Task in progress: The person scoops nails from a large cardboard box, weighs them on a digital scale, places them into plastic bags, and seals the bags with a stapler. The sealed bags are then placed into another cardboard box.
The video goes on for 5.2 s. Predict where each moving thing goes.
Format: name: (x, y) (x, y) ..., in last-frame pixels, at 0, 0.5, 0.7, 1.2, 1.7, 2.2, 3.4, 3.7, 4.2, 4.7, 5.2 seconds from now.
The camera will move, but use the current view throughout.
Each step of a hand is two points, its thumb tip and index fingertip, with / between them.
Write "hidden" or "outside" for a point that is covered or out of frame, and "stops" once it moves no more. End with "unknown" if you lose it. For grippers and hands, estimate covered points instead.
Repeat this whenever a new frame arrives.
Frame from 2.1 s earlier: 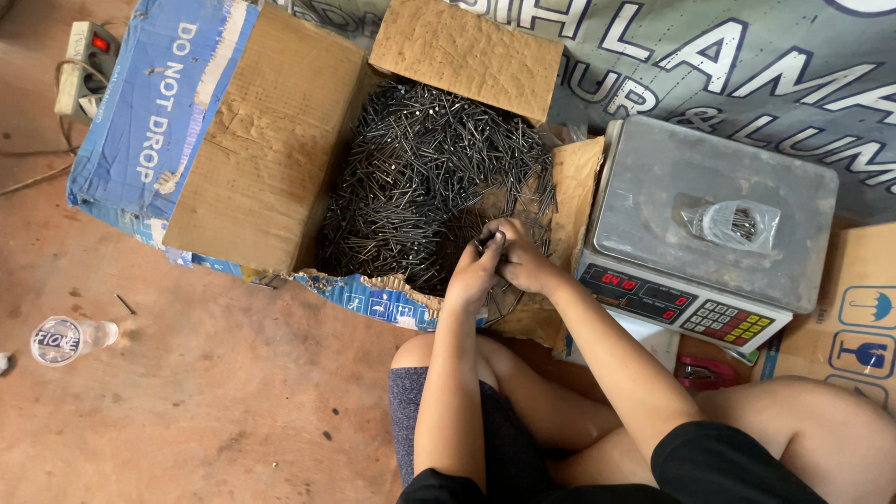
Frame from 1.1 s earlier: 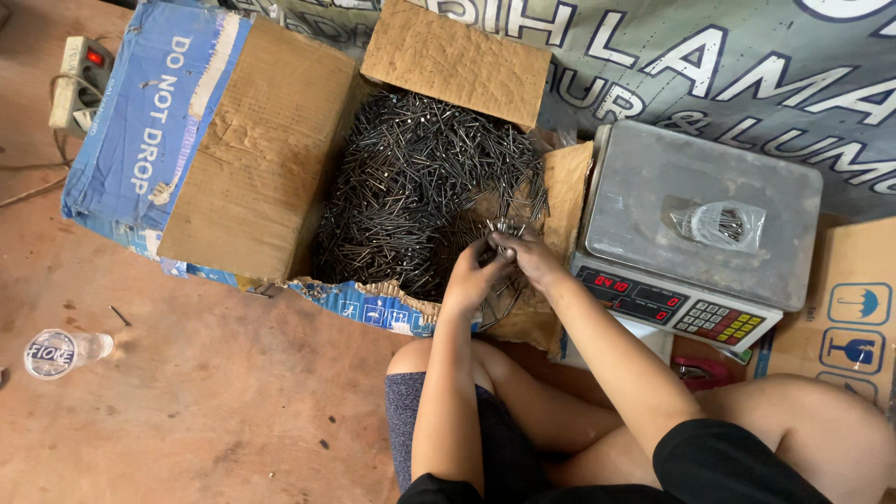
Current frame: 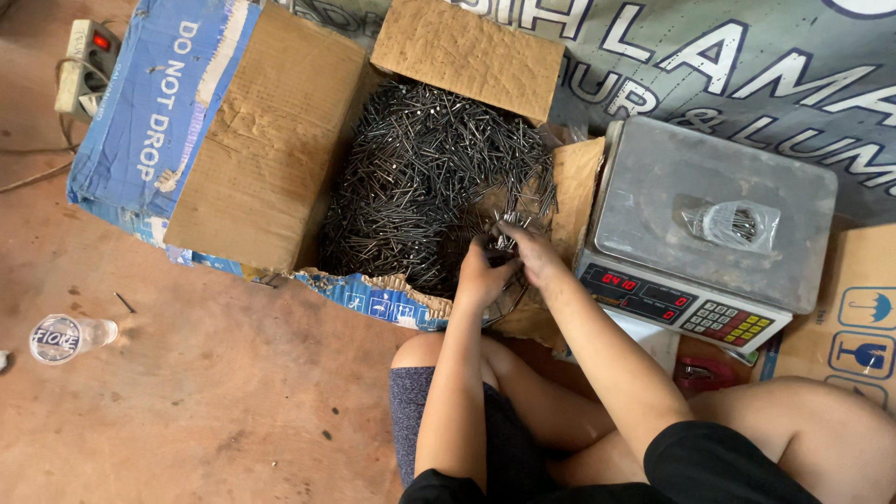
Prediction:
handful of dark nails: (503, 238) (506, 230) (514, 230) (523, 235) (551, 304) (755, 285) (758, 212) (758, 214) (759, 217) (756, 215) (767, 220)
left hand: (526, 260)/(496, 237) (518, 268)/(499, 241) (528, 240)/(513, 234) (540, 248)/(536, 240) (580, 343)/(567, 294) (681, 347)/(686, 289) (725, 215)/(740, 223) (721, 215)/(735, 223) (709, 215)/(726, 220) (709, 215)/(731, 219) (712, 217)/(734, 221)
right hand: (487, 217)/(490, 230) (490, 219)/(498, 243) (496, 228)/(492, 245) (496, 238)/(500, 256) (528, 324)/(540, 314) (710, 298)/(711, 288) (751, 235)/(758, 215) (750, 236)/(761, 219) (748, 232)/(754, 218) (748, 240)/(751, 224) (760, 240)/(767, 225)

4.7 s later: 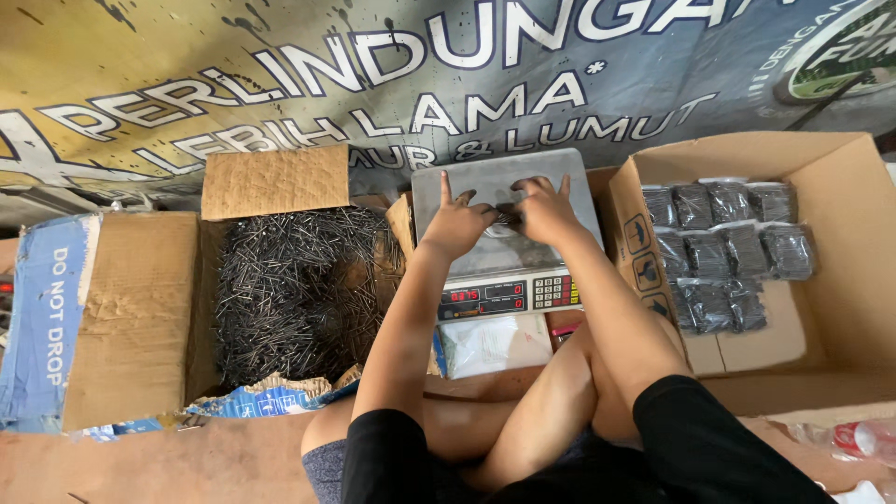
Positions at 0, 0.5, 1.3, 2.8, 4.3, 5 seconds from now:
clear plastic bag of nails: (503, 223) (506, 223) (505, 226) (504, 270) (517, 367) (513, 353)
left hand: (476, 229)/(496, 223) (477, 229)/(499, 224) (431, 385)/(408, 345) (505, 272)/(485, 264) (501, 386)/(498, 361) (500, 380)/(487, 322)
right hand: (512, 234)/(510, 221) (516, 232)/(520, 218) (565, 303)/(567, 277) (499, 260)/(505, 257) (534, 365)/(531, 359) (527, 389)/(520, 328)

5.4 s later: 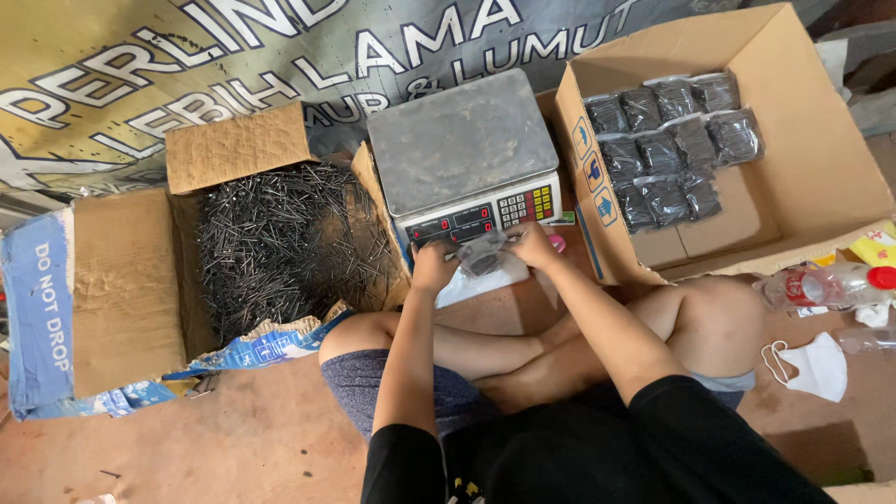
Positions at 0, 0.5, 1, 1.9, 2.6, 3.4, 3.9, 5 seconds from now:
pink stapler: (556, 244) (556, 244) (556, 244) (556, 244) (556, 244) (556, 244) (556, 244) (540, 235)
left hand: (473, 258)/(471, 247) (466, 255)/(476, 248) (467, 260)/(470, 253) (471, 263)/(469, 253) (462, 264)/(465, 255) (467, 266)/(466, 262) (468, 274)/(461, 263) (488, 261)/(484, 260)
right hand: (479, 252)/(479, 238) (495, 243)/(484, 243) (480, 260)/(479, 233) (488, 256)/(480, 248) (490, 256)/(485, 256) (486, 257)/(487, 249) (489, 256)/(494, 250) (530, 260)/(544, 259)

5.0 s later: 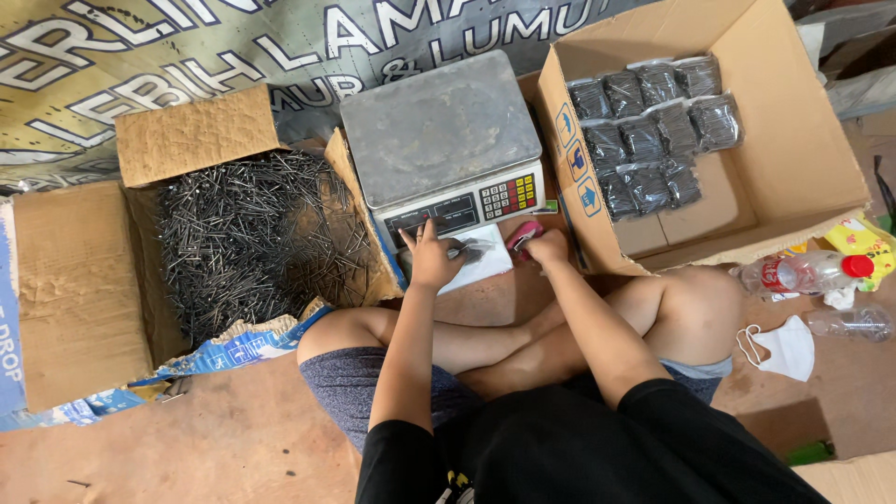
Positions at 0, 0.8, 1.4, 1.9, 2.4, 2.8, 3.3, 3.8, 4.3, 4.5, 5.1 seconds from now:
pink stapler: (525, 237) (517, 233) (494, 231) (485, 232) (480, 237) (478, 239) (478, 237) (475, 238) (480, 237) (479, 240) (466, 245)
left hand: (470, 255)/(466, 253) (479, 251)/(477, 248) (480, 253)/(475, 245) (479, 254)/(474, 245) (478, 254)/(472, 245) (467, 256)/(464, 248) (456, 257)/(452, 249) (482, 270)/(469, 241) (465, 267)/(458, 243) (456, 259)/(451, 251) (460, 261)/(454, 253)
right hand: (513, 253)/(527, 250) (504, 243)/(521, 239) (474, 238)/(506, 219) (453, 252)/(478, 212) (470, 266)/(472, 223) (470, 264)/(468, 220) (468, 266)/(467, 225) (465, 272)/(462, 230) (472, 267)/(469, 226) (472, 270)/(468, 228) (465, 273)/(453, 229)

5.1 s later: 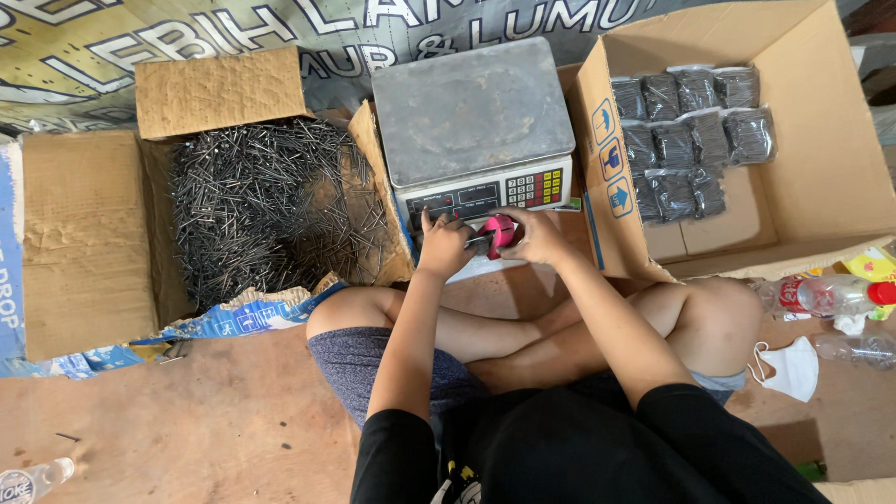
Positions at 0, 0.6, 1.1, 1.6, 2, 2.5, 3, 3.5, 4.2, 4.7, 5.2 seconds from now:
pink stapler: (500, 232) (497, 231) (496, 231) (497, 232) (482, 237) (482, 238) (481, 229) (535, 211) (560, 236) stops
left hand: (483, 250)/(478, 240) (471, 251)/(467, 243) (490, 257)/(484, 240) (467, 250)/(465, 246) (468, 248)/(462, 245) (481, 272)/(467, 248) (487, 269)/(468, 242) (477, 253)/(473, 244) (471, 254)/(472, 253) (490, 277)/(486, 252) (493, 278)/(489, 241)
right hand: (490, 261)/(482, 215) (486, 258)/(482, 222) (484, 264)/(481, 225) (490, 255)/(480, 217) (471, 262)/(465, 224) (468, 269)/(464, 231) (469, 258)/(463, 221) (538, 220)/(535, 187) (499, 247)/(503, 243) (501, 248)/(485, 228) (497, 263)/(489, 238)

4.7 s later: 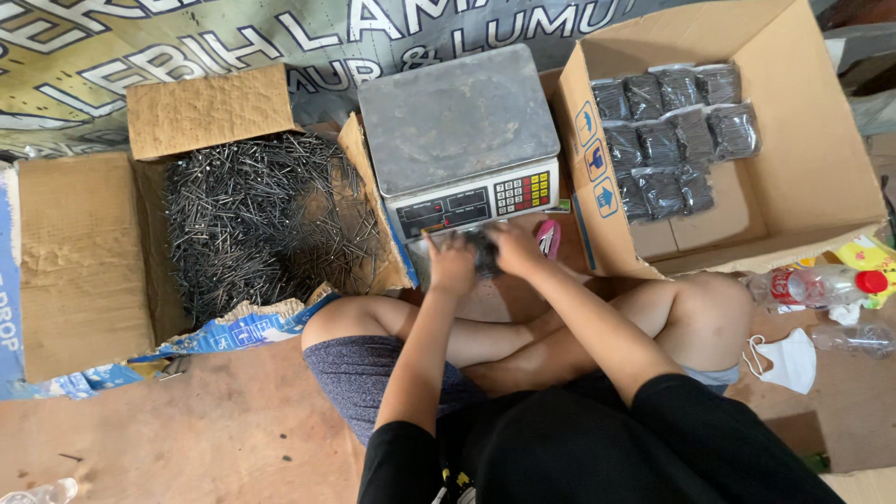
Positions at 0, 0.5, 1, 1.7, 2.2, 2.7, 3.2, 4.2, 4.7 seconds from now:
clear plastic bag of nails: (483, 253) (478, 250) (481, 255) (481, 254) (488, 243) (704, 194) (778, 153) (756, 166) (763, 170)
left hand: (481, 282)/(475, 257) (483, 283)/(479, 246) (480, 291)/(482, 250) (485, 288)/(480, 243) (485, 259)/(480, 251) (698, 207)/(678, 206) (772, 166)/(757, 152) (743, 193)/(754, 169) (761, 204)/(777, 163)
right hand: (489, 252)/(473, 234) (486, 268)/(478, 244) (491, 277)/(482, 257) (492, 272)/(482, 248) (496, 257)/(496, 253) (697, 217)/(712, 206) (795, 160)/(783, 159) (761, 189)/(757, 144) (761, 205)/(750, 166)

